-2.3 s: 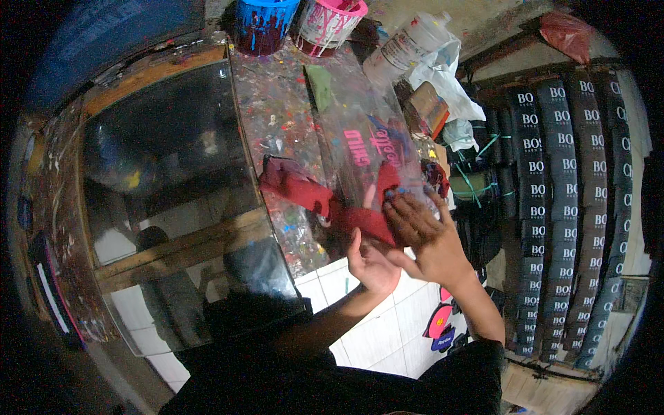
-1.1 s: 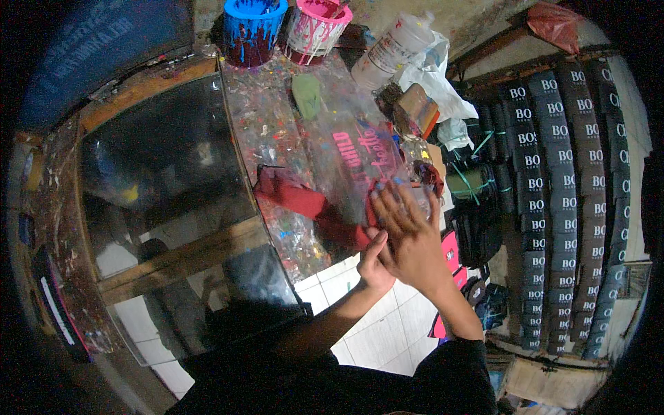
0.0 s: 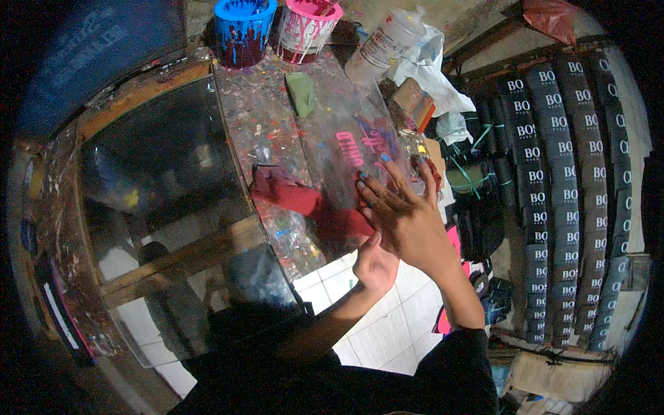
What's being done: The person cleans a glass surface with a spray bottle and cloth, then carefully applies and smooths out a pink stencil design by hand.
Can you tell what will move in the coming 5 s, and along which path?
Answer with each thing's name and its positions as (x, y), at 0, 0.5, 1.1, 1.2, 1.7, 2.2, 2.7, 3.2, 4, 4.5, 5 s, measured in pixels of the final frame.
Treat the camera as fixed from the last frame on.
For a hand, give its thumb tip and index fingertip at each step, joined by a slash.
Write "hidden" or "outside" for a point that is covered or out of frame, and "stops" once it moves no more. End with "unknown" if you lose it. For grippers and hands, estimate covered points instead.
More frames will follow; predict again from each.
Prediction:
red cloth strip: (358, 222) (355, 222) (377, 229) (415, 216) (423, 206) hidden hidden hidden hidden hidden hidden
left hand: (372, 241)/(373, 204) (368, 240)/(367, 201) (351, 242)/(363, 206) (351, 241)/(357, 190) (374, 233)/(372, 184) (370, 220)/(383, 190) (371, 219)/(379, 183) (372, 219)/(379, 190) (371, 232)/(359, 190) (375, 231)/(362, 190) (376, 231)/(370, 183)
right hand: (370, 217)/(367, 191) (369, 217)/(361, 196) (403, 234)/(409, 229) (452, 215)/(453, 220) (437, 196)/(441, 197) (396, 226)/(394, 199) (391, 245)/(387, 212) (381, 245)/(374, 218) (393, 222)/(376, 207) (402, 217)/(384, 199) (402, 245)/(411, 234)

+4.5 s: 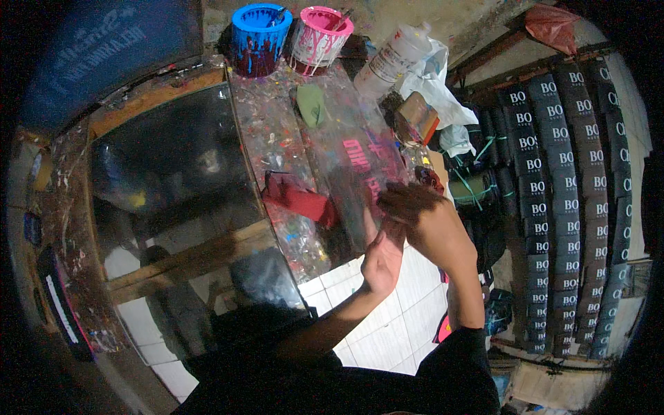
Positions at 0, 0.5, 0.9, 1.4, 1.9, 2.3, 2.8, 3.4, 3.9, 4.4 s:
clear plastic sheet with pink lettering: (368, 161) (368, 159) (368, 160) (369, 160) (366, 163) (365, 161) (366, 162) (360, 168) (340, 170) (341, 163)
folded red cloth: (299, 199) (299, 199) (299, 199) (299, 199) (299, 199) (299, 199) (299, 199) (299, 199) (273, 191) (279, 346)
left hand: (379, 235)/(367, 197) (381, 234)/(375, 190) (347, 225)/(373, 195) (358, 217)/(373, 196) (367, 217)/(381, 196) (365, 220)/(384, 199) (361, 219)/(382, 198) (372, 242)/(391, 222) (346, 356)/(351, 349) (388, 257)/(405, 229)
right hand: (405, 222)/(388, 205) (404, 249)/(413, 238) (424, 223)/(423, 213) (433, 243)/(433, 212) (393, 244)/(387, 222) (396, 243)/(393, 220) (396, 244)/(393, 227) (340, 263)/(350, 244) (250, 222)/(256, 210) (272, 329)/(281, 321)

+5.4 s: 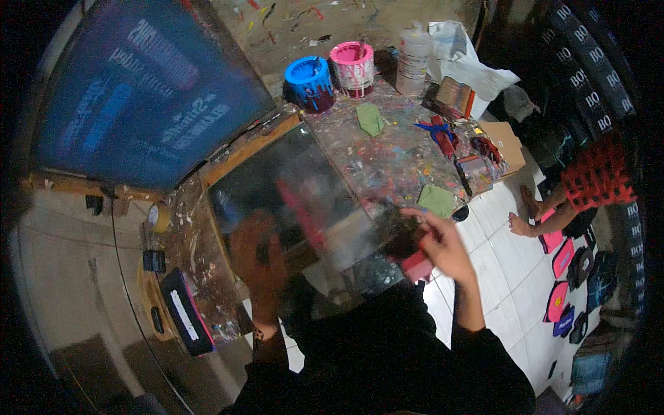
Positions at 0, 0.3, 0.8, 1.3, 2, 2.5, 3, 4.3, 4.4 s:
clear plastic sheet with pink lettering: (316, 218) (297, 228) (303, 225) (318, 221) (312, 222) (310, 223) (306, 226) stops
folded red cloth: (417, 264) (426, 138) (394, 158) stops
translucent plastic solvent bottle: (413, 61) (413, 61) (415, 60) (373, 188) (354, 234) (348, 220) (400, 70) stops
left hand: (273, 233)/(265, 219) (223, 227)/(214, 212) (263, 245)/(246, 229) (281, 263)/(265, 256) (283, 260)/(267, 252) (278, 264)/(266, 258) (265, 262)/(253, 255) (257, 257)/(239, 250) (259, 257)/(239, 247)
right hand: (425, 243)/(407, 217) (424, 134)/(433, 138) (405, 55)/(427, 47) (383, 202)/(375, 156) (367, 253)/(355, 215) (355, 241)/(350, 205) (398, 67)/(412, 53) (441, 68)/(440, 68) (438, 64)/(436, 62)

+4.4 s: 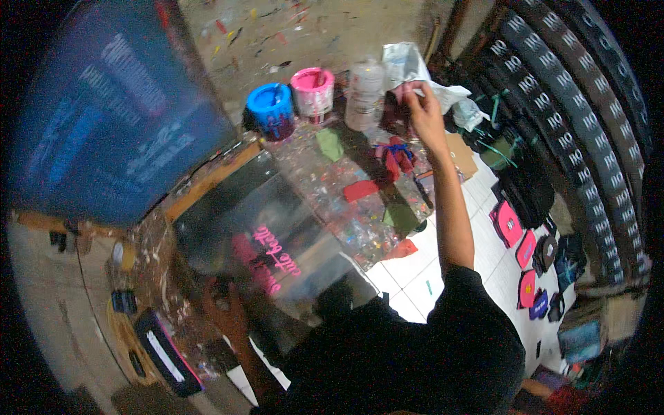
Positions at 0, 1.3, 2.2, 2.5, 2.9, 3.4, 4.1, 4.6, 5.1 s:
small pink-stained rag: (405, 91) (267, 224) (269, 267) (259, 243) (260, 266) (268, 246) (281, 234) (260, 256) (261, 214)
left hand: (235, 289)/(214, 280) (271, 306)/(237, 270) unknown
right hand: (401, 91)/(399, 89) (281, 248)/(258, 239) (278, 280)/(256, 271) (269, 266)/(253, 245) (260, 290)/(253, 260) (275, 295)/(266, 260) (281, 285)/(278, 246) (266, 291)/(254, 248) (257, 264)/(254, 224)

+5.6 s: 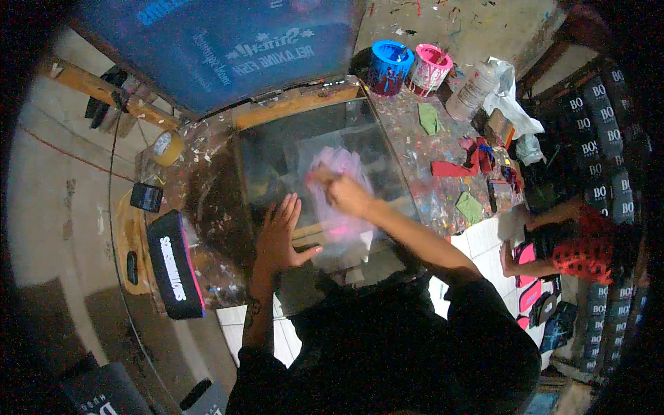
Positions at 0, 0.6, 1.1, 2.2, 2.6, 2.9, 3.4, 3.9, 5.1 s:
small pink-stained rag: (316, 176) (308, 171) (312, 161) (305, 187) (311, 213) (326, 240) (335, 224) (350, 205) (457, 115)
right hand: (328, 189)/(312, 173) (319, 183)/(310, 179) (324, 169)/(313, 163) (322, 185)/(311, 181) (333, 213)/(329, 209) (344, 239)/(340, 234) (355, 235)/(347, 229) (370, 217)/(366, 213) (458, 115)/(468, 116)

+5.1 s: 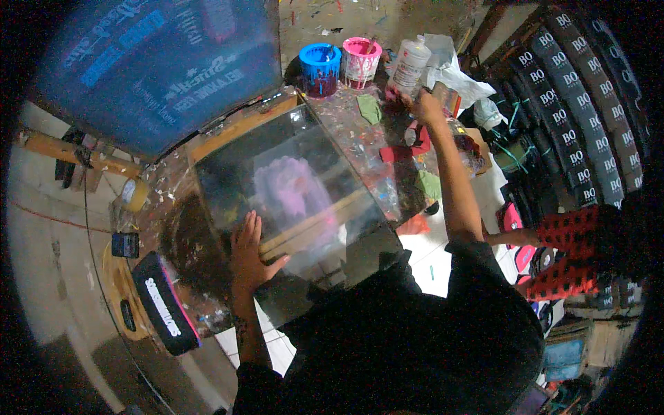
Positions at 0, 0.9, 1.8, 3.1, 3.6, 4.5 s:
folded red cloth: (398, 153) (282, 148) (295, 189) (277, 149) (248, 181) (283, 192)
blue hinged printing screen: (161, 67) (161, 67) (161, 67) (211, 68) (203, 68) (189, 74)
right hand: (403, 98)/(414, 96) (299, 166)/(291, 147) (303, 234)/(302, 195) (276, 186)/(280, 157) (262, 194)/(257, 173) (311, 212)/(293, 195)

